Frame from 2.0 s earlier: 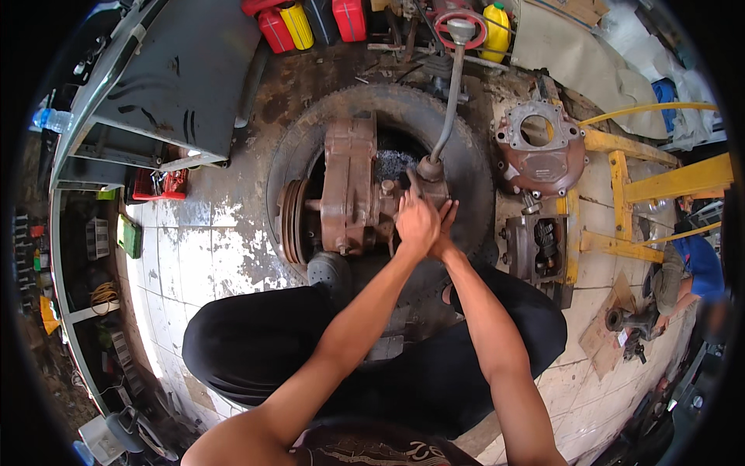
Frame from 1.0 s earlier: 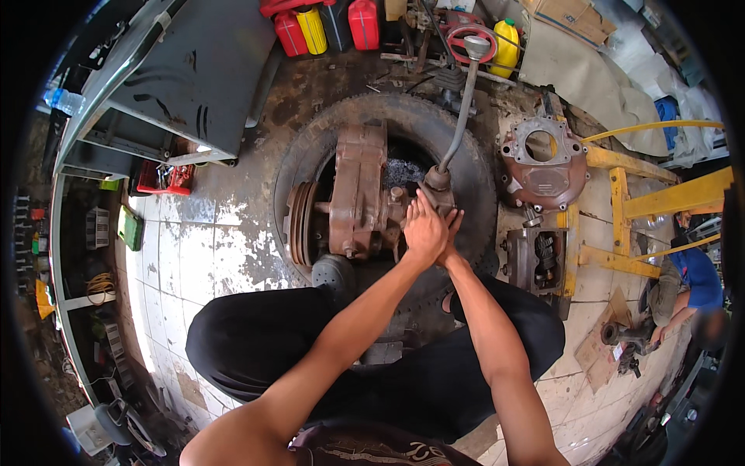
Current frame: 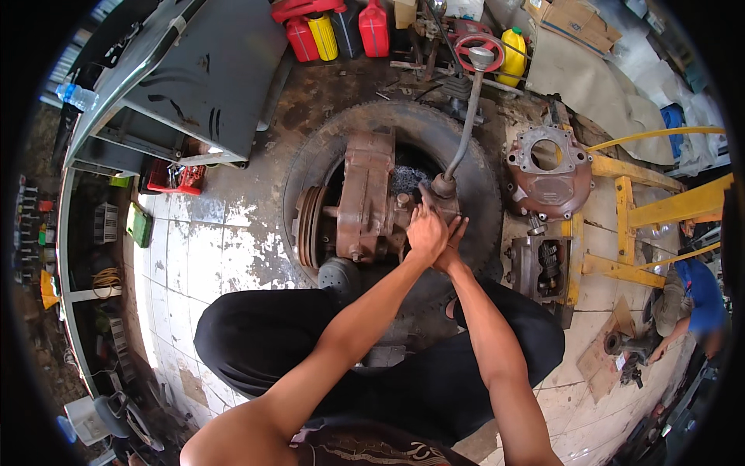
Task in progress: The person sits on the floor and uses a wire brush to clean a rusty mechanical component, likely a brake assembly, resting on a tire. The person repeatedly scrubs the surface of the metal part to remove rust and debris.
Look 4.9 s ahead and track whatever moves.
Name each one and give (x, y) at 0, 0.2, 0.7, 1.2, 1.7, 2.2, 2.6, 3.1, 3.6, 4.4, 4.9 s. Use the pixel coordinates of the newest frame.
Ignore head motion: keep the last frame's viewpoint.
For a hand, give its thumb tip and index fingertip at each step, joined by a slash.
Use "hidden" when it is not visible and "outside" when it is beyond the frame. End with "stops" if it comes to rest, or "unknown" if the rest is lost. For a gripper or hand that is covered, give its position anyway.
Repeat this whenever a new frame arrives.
small flat brown scrubbing block: (427, 200) (431, 200) (443, 216) (421, 204) (423, 191) (444, 212) (430, 194) (440, 203) (450, 214) (428, 196) (437, 207)
left hand: (443, 211)/(425, 204) (443, 210)/(429, 204) (461, 227)/(451, 220) (440, 219)/(434, 228) (435, 200)/(427, 203) (453, 221)/(442, 214) (446, 210)/(427, 204) (447, 216)/(433, 207) (462, 221)/(451, 228) (440, 208)/(428, 211) (445, 222)/(431, 219)
right hand: (417, 248)/(426, 216) (421, 248)/(430, 217) (437, 247)/(447, 220) (417, 256)/(426, 222) (416, 249)/(423, 217) (433, 250)/(443, 222) (420, 256)/(426, 226) (424, 246)/(430, 216) (438, 252)/(446, 225) (413, 251)/(421, 217) (423, 244)/(427, 215)

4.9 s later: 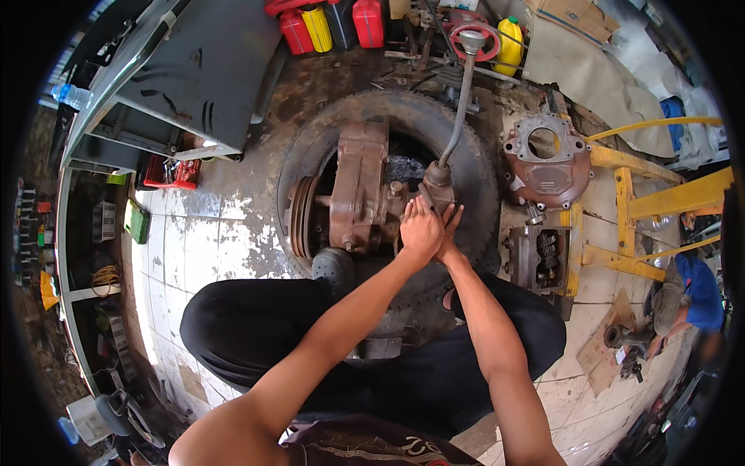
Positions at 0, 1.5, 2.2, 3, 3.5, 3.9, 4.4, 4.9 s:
small flat brown scrubbing block: (426, 197) (422, 189) (444, 222) (456, 247) (452, 220) (438, 194) (435, 182) (436, 184)
left hand: (434, 212)/(421, 209) (433, 198)/(422, 200) (454, 243)/(445, 237) (446, 276)/(444, 239) (397, 199)/(390, 176) (394, 191)/(383, 179) stops
right hand: (413, 235)/(417, 206) (409, 241)/(416, 208) (433, 233)/(445, 207) (457, 245)/(459, 236) (446, 220)/(457, 216) (433, 199)/(473, 185) (429, 196)/(480, 181) (431, 189)/(479, 175)

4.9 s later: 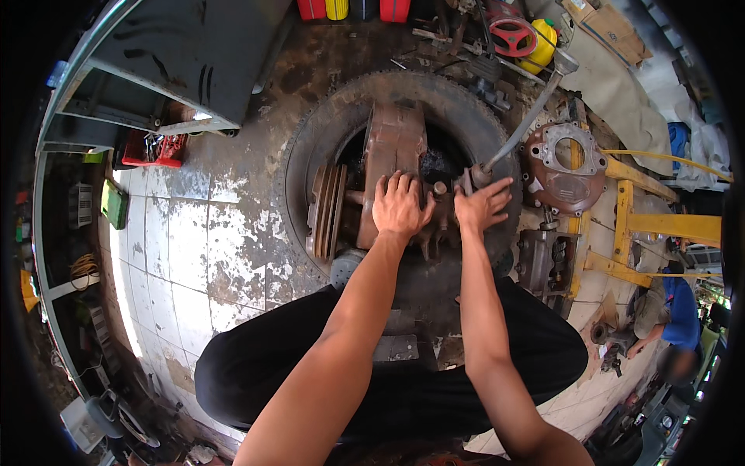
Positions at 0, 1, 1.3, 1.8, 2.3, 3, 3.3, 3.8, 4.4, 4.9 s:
small flat brown scrubbing block: (467, 183) (462, 197) (462, 202) (463, 195) (467, 183) (465, 203) (466, 191) (463, 201) (467, 191) (465, 200)
right hand: (460, 187)/(513, 180) (455, 202)/(512, 193) (455, 205)/(512, 199) (456, 202)/(512, 192) (458, 188)/(511, 174) (458, 200)/(515, 190) (459, 193)/(513, 179) stops

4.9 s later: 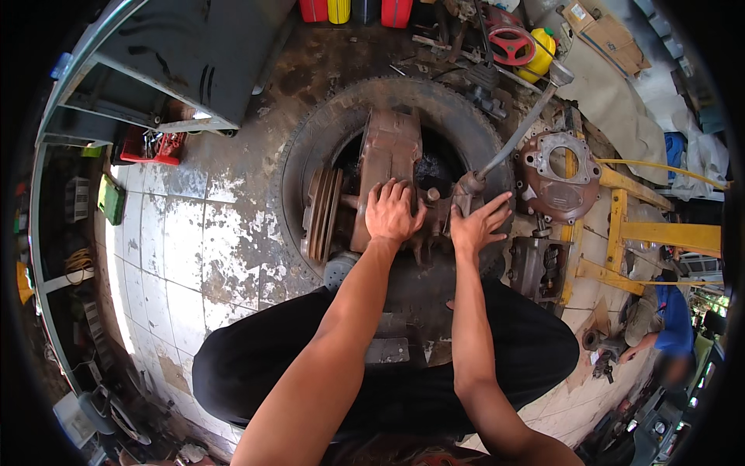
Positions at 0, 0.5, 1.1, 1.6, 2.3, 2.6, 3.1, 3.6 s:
small flat brown scrubbing block: (462, 204) (461, 202) (460, 205) (461, 209) (463, 197) (462, 198) (464, 185) (466, 192)

